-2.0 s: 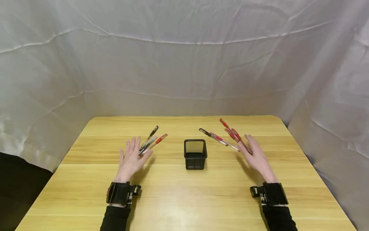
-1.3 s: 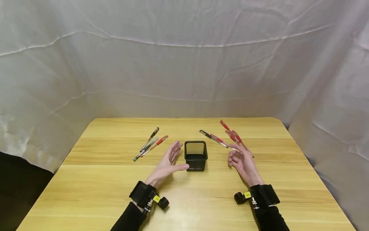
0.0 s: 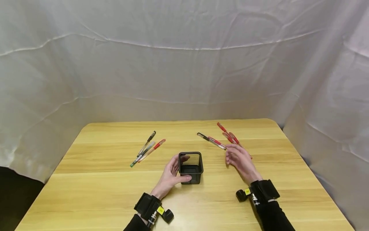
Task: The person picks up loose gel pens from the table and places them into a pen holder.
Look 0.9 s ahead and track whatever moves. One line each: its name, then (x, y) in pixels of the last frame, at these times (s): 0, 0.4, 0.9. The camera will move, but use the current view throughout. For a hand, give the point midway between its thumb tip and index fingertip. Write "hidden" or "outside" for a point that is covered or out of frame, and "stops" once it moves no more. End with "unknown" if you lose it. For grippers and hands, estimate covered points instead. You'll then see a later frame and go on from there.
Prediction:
right hand: (227, 148) (219, 144) (217, 141)

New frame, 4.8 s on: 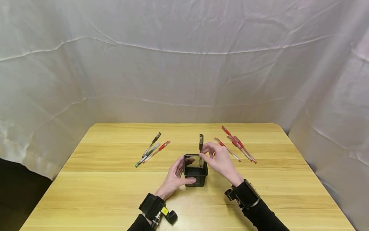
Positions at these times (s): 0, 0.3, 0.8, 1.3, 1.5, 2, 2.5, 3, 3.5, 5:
black gel pen: (201, 151) (200, 157) (194, 163) stops
right hand: (202, 153) (203, 155) (230, 150) (232, 150) (230, 150) (229, 151) (226, 150) (226, 153) (225, 153) (229, 145)

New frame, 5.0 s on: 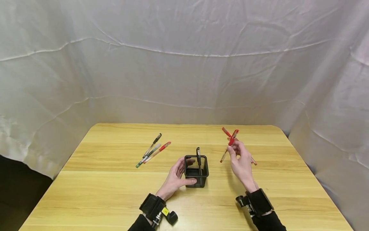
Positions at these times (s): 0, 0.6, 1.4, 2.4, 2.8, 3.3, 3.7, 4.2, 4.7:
red gel pen: (229, 146) (227, 142) (208, 150) (199, 163) stops
red gel pen: (235, 144) (235, 144) (235, 144) (235, 144) (235, 144) (235, 144) (235, 144) (238, 153) (232, 160)
right hand: (230, 146) (227, 143) (209, 152) (235, 152) (235, 151) (237, 152) (237, 152) (235, 156) (231, 162)

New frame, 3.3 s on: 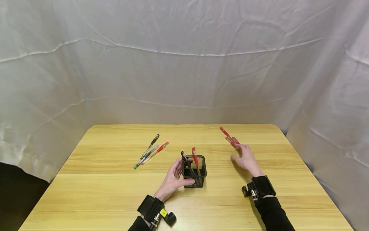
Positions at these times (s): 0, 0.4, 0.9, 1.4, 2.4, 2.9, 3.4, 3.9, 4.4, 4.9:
red gel pen: (237, 148) (237, 148) (233, 153) (228, 160) (224, 149) (225, 141) (222, 144) (212, 148) (203, 155) (193, 165)
right hand: (235, 151) (235, 151) (233, 156) (229, 161) (225, 150) (224, 144) (220, 146) (211, 152) (204, 157) (220, 149)

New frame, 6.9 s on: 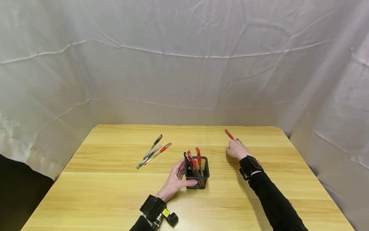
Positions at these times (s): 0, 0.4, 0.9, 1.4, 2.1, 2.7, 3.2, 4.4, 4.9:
red gel pen: (234, 140) (234, 141) (235, 145) (234, 148) (234, 149) (234, 151) (233, 148) (231, 145) (228, 144)

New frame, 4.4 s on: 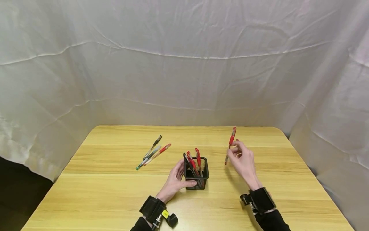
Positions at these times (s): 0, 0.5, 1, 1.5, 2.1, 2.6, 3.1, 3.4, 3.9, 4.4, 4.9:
red gel pen: (230, 146) (227, 145) (217, 149) (211, 150) (205, 157) (198, 164) stops
red gel pen: (238, 141) (238, 141) (238, 141) (238, 141) (238, 141) (238, 141) (238, 141) (238, 141) (247, 156) stops
right hand: (231, 148) (226, 148) (217, 152) (211, 154) (207, 158) (237, 154) (249, 155) (245, 158) (245, 158) (245, 157) (247, 155)

